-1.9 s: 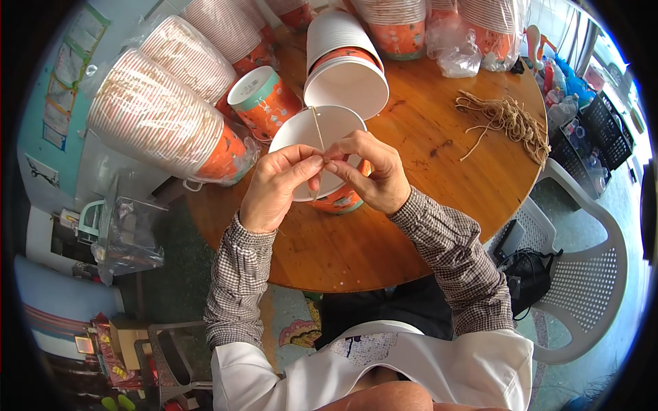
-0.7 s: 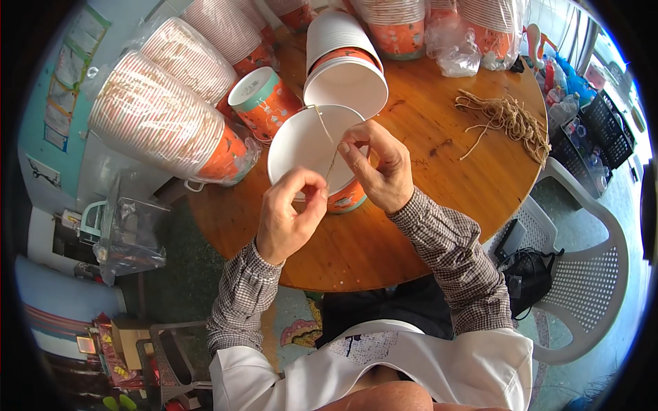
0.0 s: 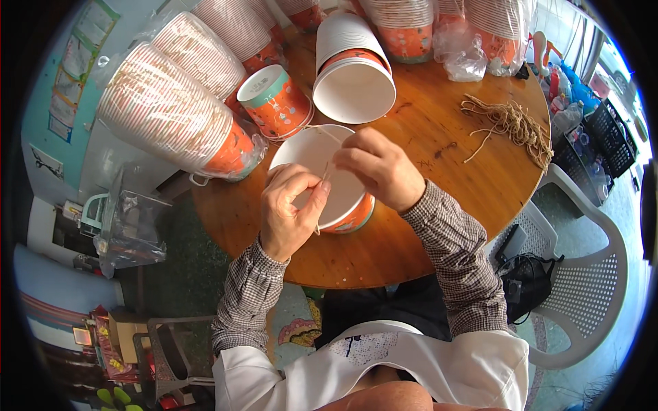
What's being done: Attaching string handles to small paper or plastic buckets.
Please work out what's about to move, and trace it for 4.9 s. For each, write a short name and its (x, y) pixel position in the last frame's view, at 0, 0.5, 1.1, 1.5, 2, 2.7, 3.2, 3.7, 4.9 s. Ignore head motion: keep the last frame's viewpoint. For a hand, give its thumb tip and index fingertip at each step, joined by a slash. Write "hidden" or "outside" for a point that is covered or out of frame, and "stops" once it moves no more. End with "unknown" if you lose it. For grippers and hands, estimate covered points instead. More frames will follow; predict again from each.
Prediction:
orange paper bucket with teal base: (323, 179) (329, 178) (338, 168) (337, 162) (327, 150) (245, 61) (241, 63) (250, 78) (267, 90)
piece of twine: (328, 170) (336, 158) (349, 161) (347, 160) (339, 164) hidden hidden hidden hidden
left hand: (327, 183)/(318, 189) (323, 182)/(318, 186) (314, 205)/(311, 210) (313, 199)/(311, 200) (311, 184)/(307, 175) (217, 102)/(220, 98) (241, 94)/(245, 93) (244, 108)/(247, 106) (294, 142)/(297, 141)
right hand: (349, 167)/(344, 157) (343, 178)/(341, 165) (391, 118)/(395, 118) (391, 117)/(393, 115) (379, 144)/(376, 147) (369, 148)/(365, 147) (367, 155)/(366, 155) (366, 157)/(364, 156) (410, 109)/(411, 110)

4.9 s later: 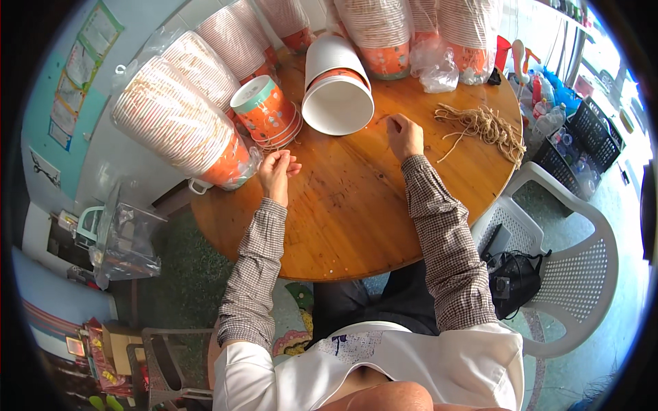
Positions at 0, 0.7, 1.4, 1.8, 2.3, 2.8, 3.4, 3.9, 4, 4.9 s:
orange paper bucket with teal base: (337, 105) (337, 105) (336, 106) (338, 106) (347, 109) (357, 135) (350, 149) (342, 145) (336, 143) (343, 140)
left hand: (287, 152)/(289, 152) (315, 154)/(322, 156) (319, 125)/(308, 114) (317, 120)/(309, 117) (325, 126)/(319, 110) (279, 111)/(262, 100) (278, 95)/(264, 85) (272, 106)/(263, 96) (274, 118)/(267, 107) (304, 170)/(302, 159)
right hand: (389, 120)/(390, 122) (377, 107)/(384, 105) (376, 112)/(382, 110) (379, 111)/(384, 109) (392, 108)/(394, 93) (400, 110)/(402, 109) (382, 121)/(385, 125) (378, 126)/(377, 125) (377, 129)/(375, 124) (448, 154)/(451, 152)

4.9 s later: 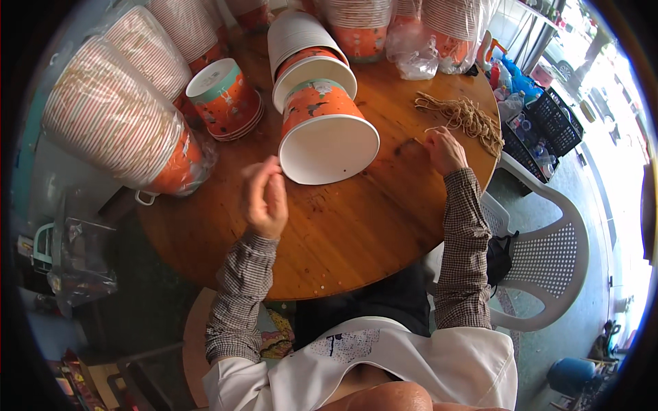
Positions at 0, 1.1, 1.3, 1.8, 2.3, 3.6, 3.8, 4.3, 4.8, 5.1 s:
orange paper bucket with teal base: (326, 134) (270, 134) (270, 133) (271, 133) (274, 135) (272, 136) (274, 134) (285, 137) stops
piece of twine: hidden (311, 151) (311, 157) (308, 163) (366, 145) (360, 147) (365, 148) (366, 144) (382, 140) (388, 136)
bundle of twine strings: (467, 117) (467, 117) (467, 117) (467, 117) (467, 117) (467, 117) (467, 117) (443, 116) (468, 112) (468, 112)
left hand: (277, 173)/(274, 158) (308, 170)/(298, 153) (307, 169)/(302, 154) (307, 171)/(300, 156) (311, 176)/(305, 157) (296, 171)/(296, 163) (295, 168)/(295, 163) (294, 167)/(294, 167) (302, 177)/(303, 176) (306, 181)/(313, 182)
right hand: (427, 144)/(429, 142) (319, 151)/(317, 150) (314, 156)/(315, 158) (311, 162)/(314, 163) (312, 164)/(314, 162) (309, 165)/(308, 161) (313, 169)/(312, 162) (433, 118)/(433, 115) (346, 178)/(337, 171) (357, 139)/(352, 138)

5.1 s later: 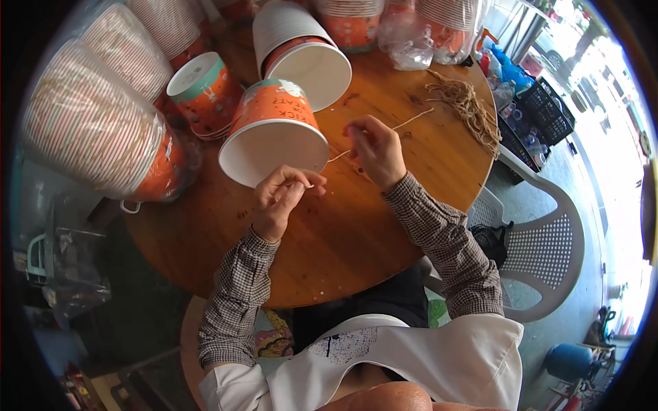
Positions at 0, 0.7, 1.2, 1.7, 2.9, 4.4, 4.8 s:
orange paper bucket with teal base: (273, 135) (258, 136) (255, 143) (271, 137) (275, 141) stops
piece of twine: (386, 132) (362, 144) (360, 156) (356, 159) (333, 167) stops
left hand: (298, 182)/(306, 183) (325, 180)/(330, 174) (329, 145)/(329, 137) (317, 156)/(316, 155) (322, 154)/(322, 157) (319, 154)/(318, 160) (329, 162)/(333, 163)
right hand: (351, 135)/(346, 134) (320, 184)/(320, 178) (312, 199)/(318, 184) (323, 208)/(326, 205) (340, 157)/(341, 149) (341, 160)/(340, 153) (337, 158)/(335, 153)

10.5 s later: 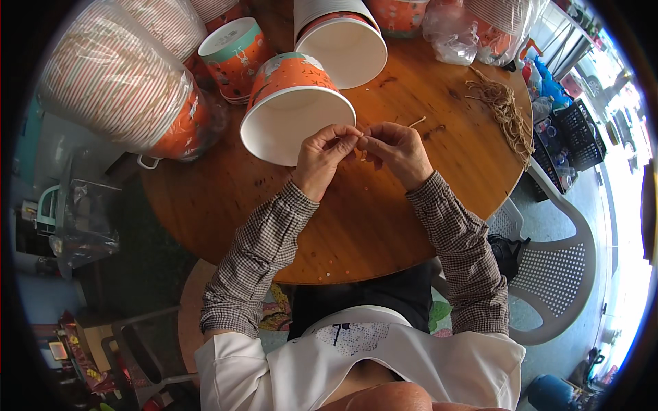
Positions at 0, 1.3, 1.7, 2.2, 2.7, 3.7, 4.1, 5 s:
orange paper bucket with teal base: (297, 109) (297, 109) (297, 109) (297, 109) (297, 109) (281, 117) (267, 113) (284, 91)
piece of twine: (365, 150) (372, 147) (367, 144) (372, 142) (373, 141) (371, 130) (369, 107) (335, 123)
left hand: (354, 136)/(361, 135) (357, 138)/(358, 137) (352, 137)/(353, 134) (360, 144)/(360, 145) (357, 143)/(360, 131) (357, 141)/(353, 139) (330, 124)/(328, 119) (299, 118)/(307, 114)
right hand: (364, 138)/(363, 139) (379, 126)/(378, 130) (376, 128)/(374, 132) (377, 126)/(377, 132) (381, 125)/(381, 129) (393, 63)/(392, 60) (410, 60)/(410, 57) (347, 106)/(345, 106)

